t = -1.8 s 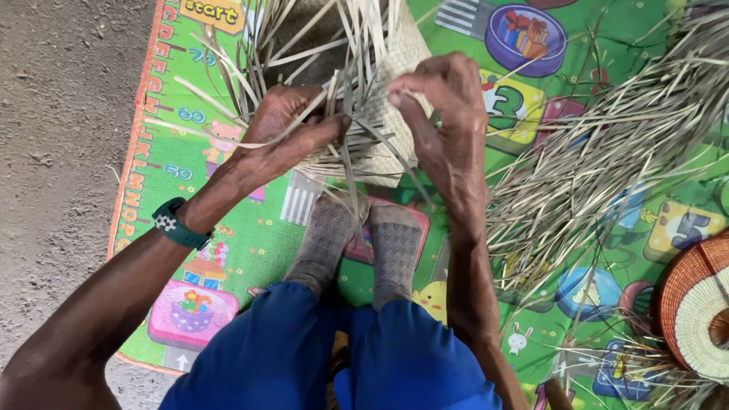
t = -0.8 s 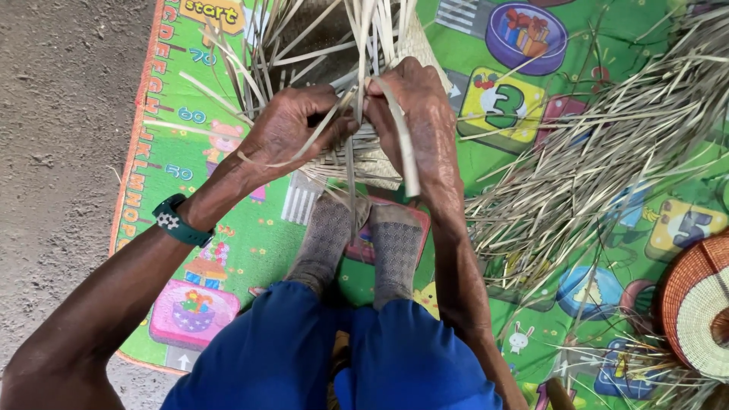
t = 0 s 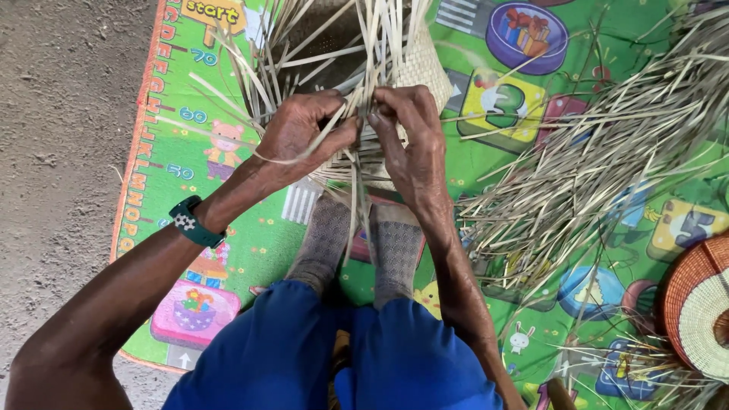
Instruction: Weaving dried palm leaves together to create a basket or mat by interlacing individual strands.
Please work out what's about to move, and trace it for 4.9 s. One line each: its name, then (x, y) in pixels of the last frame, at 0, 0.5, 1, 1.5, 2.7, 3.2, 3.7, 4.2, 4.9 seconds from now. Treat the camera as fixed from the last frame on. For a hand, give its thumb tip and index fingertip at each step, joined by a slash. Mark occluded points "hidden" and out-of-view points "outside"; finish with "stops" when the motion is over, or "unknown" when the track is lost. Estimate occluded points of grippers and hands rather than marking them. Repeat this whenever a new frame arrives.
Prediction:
left hand: (365, 121)/(336, 142) (354, 129)/(350, 127) (359, 120)/(339, 128) (357, 107)/(350, 116) (368, 120)/(350, 122) (358, 122)/(343, 111) (360, 128)/(343, 120) (354, 119)/(327, 112) (364, 142)/(339, 150)
right hand: (374, 114)/(370, 96) (366, 108)/(374, 108) (376, 139)/(365, 127) (368, 174)/(367, 164) (371, 141)/(365, 111) (375, 141)/(359, 109) (368, 141)/(351, 119) (369, 141)/(369, 138) (276, 203)/(281, 206)

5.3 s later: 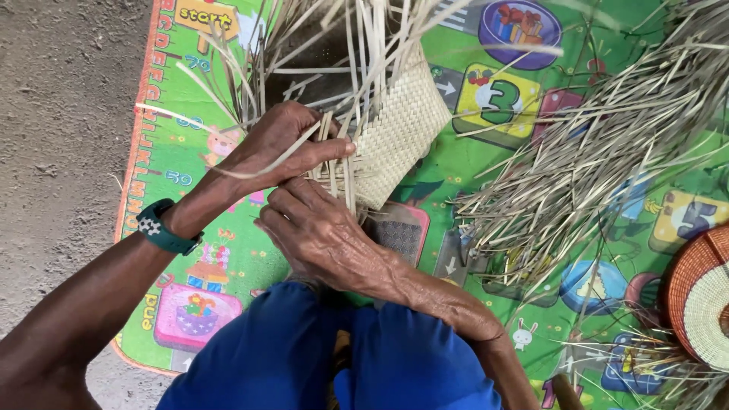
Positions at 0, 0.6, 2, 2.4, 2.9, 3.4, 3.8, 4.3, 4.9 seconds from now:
partly woven palm-leaf basket: (351, 97) (345, 90) (347, 83) stops
left hand: (351, 154)/(325, 161) (335, 119)/(325, 124) (307, 162)/(310, 138) (309, 137)/(306, 129) (314, 132)/(303, 129) (319, 131)/(306, 128) (319, 130)/(306, 128) (309, 134)/(310, 131) (318, 136)/(305, 124)
right hand: (262, 214)/(269, 223) (349, 139)/(341, 122) (356, 124)/(352, 115) (354, 120)/(359, 102) (329, 145)/(318, 139) (334, 130)/(320, 128) (330, 127)/(311, 120) (329, 132)/(316, 135) (330, 110)/(340, 112)

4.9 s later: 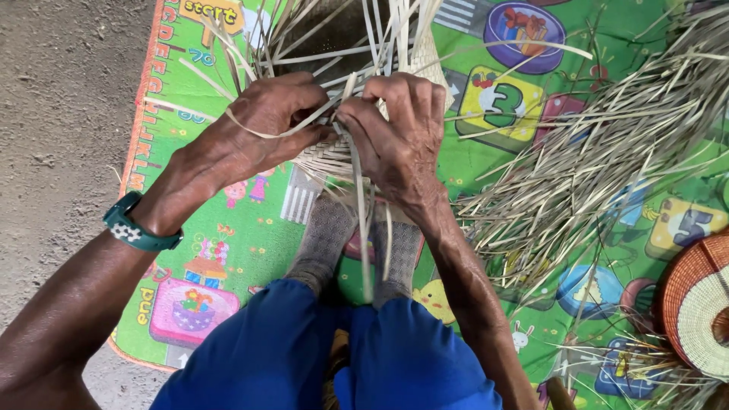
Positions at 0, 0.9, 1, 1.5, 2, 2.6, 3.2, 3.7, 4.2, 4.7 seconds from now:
left hand: (325, 133)/(312, 121) (337, 119)/(302, 129) (331, 116)/(303, 132) (337, 110)/(318, 129) (348, 114)/(344, 126) (347, 115)/(343, 129) (345, 113)/(339, 128) (344, 111)/(338, 130) (348, 114)/(344, 132) (343, 111)/(339, 120)
right hand: (338, 107)/(348, 110) (360, 123)/(362, 128) (365, 119)/(366, 128) (363, 118)/(368, 119) (424, 118)/(439, 90) (425, 125)/(396, 128) (389, 135)/(392, 129) (387, 132)/(385, 125) (388, 127)/(390, 129) (388, 131)/(391, 116)

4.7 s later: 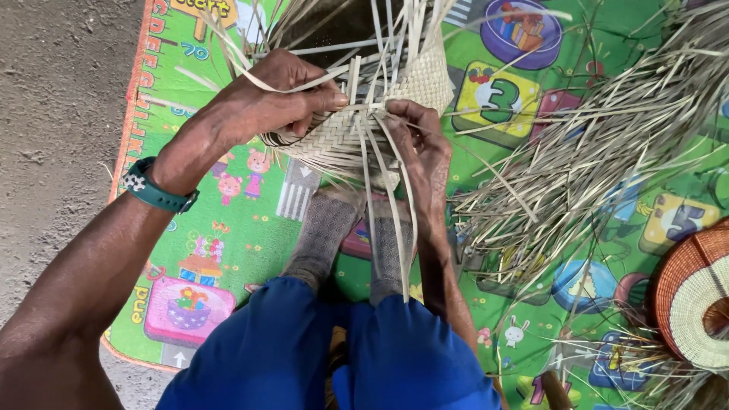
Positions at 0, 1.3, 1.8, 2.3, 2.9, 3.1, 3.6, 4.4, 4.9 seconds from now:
left hand: (340, 107)/(336, 116) (345, 111)/(342, 125) (349, 116)/(334, 133) (351, 118)/(348, 134) (355, 116)/(321, 131) (358, 120)/(331, 138) (352, 121)/(316, 133) (336, 106)/(308, 122) (333, 102)/(325, 127)
right hand: (386, 126)/(389, 112) (385, 125)/(391, 122) (394, 123)/(383, 122) (379, 133)/(389, 115) (380, 132)/(384, 120) (381, 132)/(389, 124) (384, 142)/(386, 131) (424, 109)/(417, 92) (432, 147)/(421, 148)

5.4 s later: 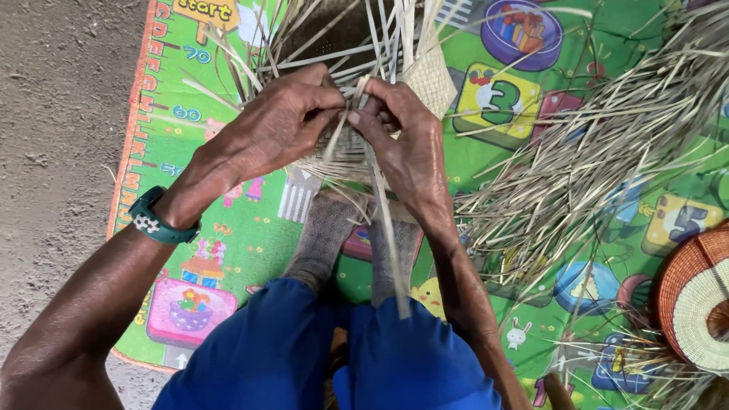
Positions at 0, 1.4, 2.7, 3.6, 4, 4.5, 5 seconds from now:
left hand: (329, 118)/(337, 121) (328, 129)/(332, 134) (340, 119)/(340, 126) (339, 127)/(325, 136) (347, 131)/(321, 144) (343, 128)/(331, 133) (344, 130)/(343, 138)
right hand: (353, 120)/(359, 89) (363, 114)/(364, 109) (351, 148)/(353, 141) (363, 145)/(368, 129) (367, 133)/(359, 123) (364, 142)/(370, 126) (358, 137)/(358, 134)

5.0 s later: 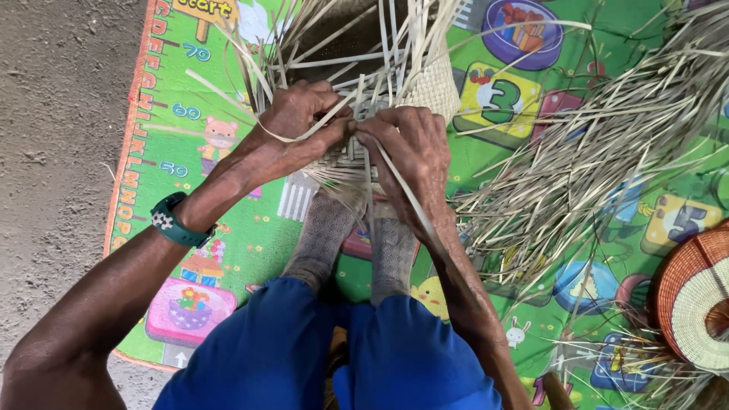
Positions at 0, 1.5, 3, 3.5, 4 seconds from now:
left hand: (344, 126)/(344, 134) (344, 132)/(335, 131) (337, 121)/(344, 102) (342, 116)/(344, 110) (330, 110)/(333, 127)
right hand: (358, 132)/(358, 130) (407, 70)/(417, 62) (363, 125)/(361, 93) (356, 117)/(359, 109) (341, 162)/(328, 159)

